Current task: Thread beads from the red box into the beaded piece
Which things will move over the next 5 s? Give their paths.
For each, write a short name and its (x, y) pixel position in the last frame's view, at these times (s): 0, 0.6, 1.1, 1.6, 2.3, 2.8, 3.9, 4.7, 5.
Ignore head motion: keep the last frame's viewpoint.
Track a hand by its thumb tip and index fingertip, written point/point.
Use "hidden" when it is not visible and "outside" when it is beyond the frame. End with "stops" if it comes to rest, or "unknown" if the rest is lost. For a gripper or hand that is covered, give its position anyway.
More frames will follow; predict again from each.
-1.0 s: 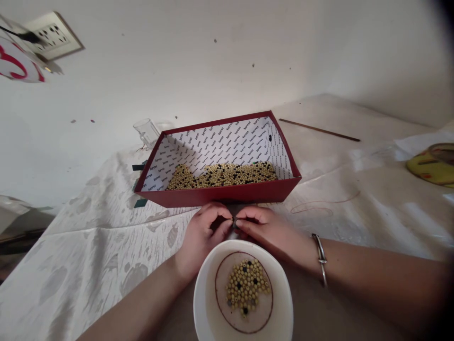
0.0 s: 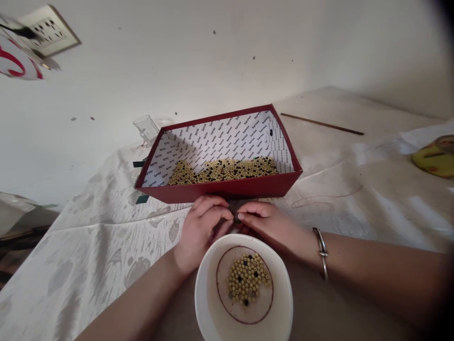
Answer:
left hand: (229, 220)/(231, 218) (227, 218)/(230, 216) (230, 220)/(230, 218) (227, 218)/(231, 215) (232, 223)/(236, 221) (226, 219)/(228, 217) (177, 161)/(182, 157) (212, 177)/(213, 178) (205, 168)/(208, 169)

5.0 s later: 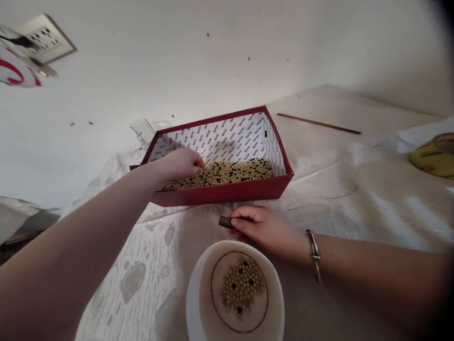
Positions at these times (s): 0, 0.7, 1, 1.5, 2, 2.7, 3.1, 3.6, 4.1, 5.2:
small dark flat piece: (226, 222) (226, 222) (227, 222) (228, 222) (227, 223) (227, 221) (230, 212) (231, 212) (232, 208) hidden
left hand: (200, 172)/(203, 172) (137, 163)/(140, 166) (186, 219)/(189, 216) (190, 236)/(198, 214) (149, 280)/(136, 247) (202, 230)/(198, 212) (192, 221)/(196, 213) (185, 255)/(185, 257) (182, 250)/(187, 254) (173, 242)/(177, 246)
right hand: (232, 221)/(230, 229) (231, 222)/(231, 229) (231, 221)/(232, 229) (233, 222)/(232, 229) (229, 223)/(230, 228) (232, 221)/(231, 226) (234, 211)/(231, 211) (235, 210)/(233, 214) (237, 208)/(233, 210) unknown

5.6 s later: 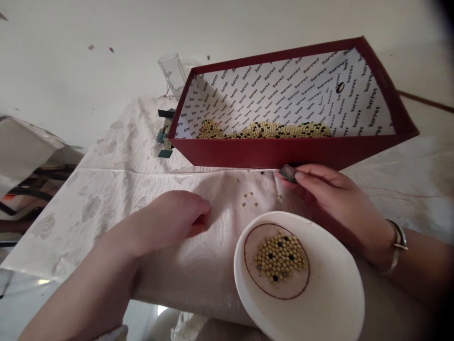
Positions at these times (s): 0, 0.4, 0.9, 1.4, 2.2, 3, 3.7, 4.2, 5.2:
left hand: (200, 225)/(197, 230) (213, 201)/(216, 203) (279, 184)/(286, 177) (281, 183)/(288, 176) (278, 178)/(278, 178) (274, 179)/(275, 178) (275, 180)/(276, 179) (274, 181)/(279, 174) (252, 218)/(257, 217)

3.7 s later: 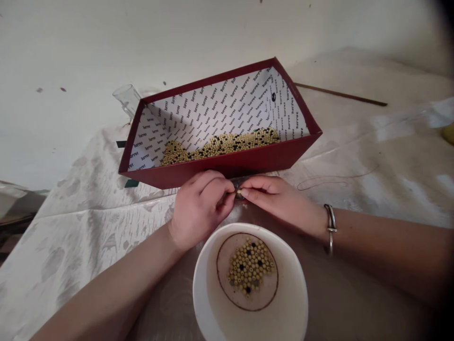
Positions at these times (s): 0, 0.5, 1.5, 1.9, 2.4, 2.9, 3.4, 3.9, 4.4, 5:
left hand: (231, 195)/(232, 193) (230, 196)/(234, 187) (219, 236)/(224, 233) (205, 212)/(206, 215) (210, 203)/(211, 205) (234, 200)/(236, 195) (231, 198)/(233, 194) (233, 198)/(234, 197) (228, 196)/(230, 195) (229, 197)/(230, 197)
right hand: (243, 191)/(238, 199) (246, 185)/(239, 190) (246, 183)/(241, 190) (245, 184)/(241, 189) (245, 187)/(240, 192) (241, 195)/(238, 202) stops

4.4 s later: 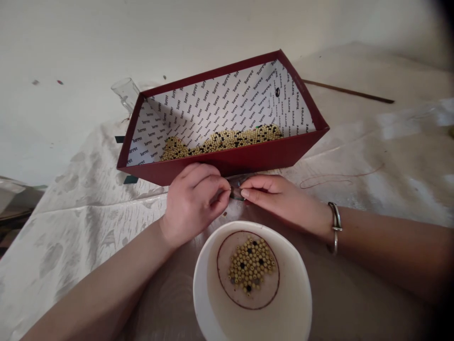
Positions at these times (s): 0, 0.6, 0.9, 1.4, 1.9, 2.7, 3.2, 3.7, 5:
small dark flat piece: (236, 192) (238, 193) (238, 192) (239, 193) (238, 193) (239, 192) (240, 192) (235, 192) (242, 179)
left hand: (230, 193)/(231, 193) (231, 195)/(231, 195) (229, 193)/(230, 193) (230, 196)/(235, 190) (230, 195)/(233, 192) (232, 196)/(233, 194) (233, 198)/(234, 195) (225, 191)/(226, 190) (246, 210)/(251, 203)
right hand: (243, 193)/(238, 198) (243, 193)/(238, 198) (243, 192)/(238, 198) (243, 192)/(238, 199) (243, 192)/(238, 198) (243, 192)/(238, 199) (244, 192)/(239, 199) (243, 192)/(238, 198) (251, 177)/(244, 184)

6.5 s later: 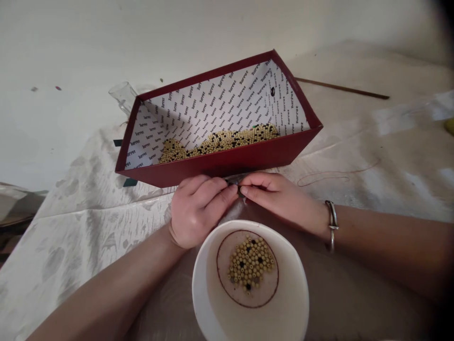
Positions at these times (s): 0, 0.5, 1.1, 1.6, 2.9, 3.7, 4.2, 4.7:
left hand: (230, 200)/(237, 190) (233, 198)/(232, 191) (229, 195)/(231, 193) (226, 194)/(228, 192) (230, 198)/(235, 191) (232, 197)/(234, 191) (230, 195)/(231, 192) (219, 189)/(221, 189)

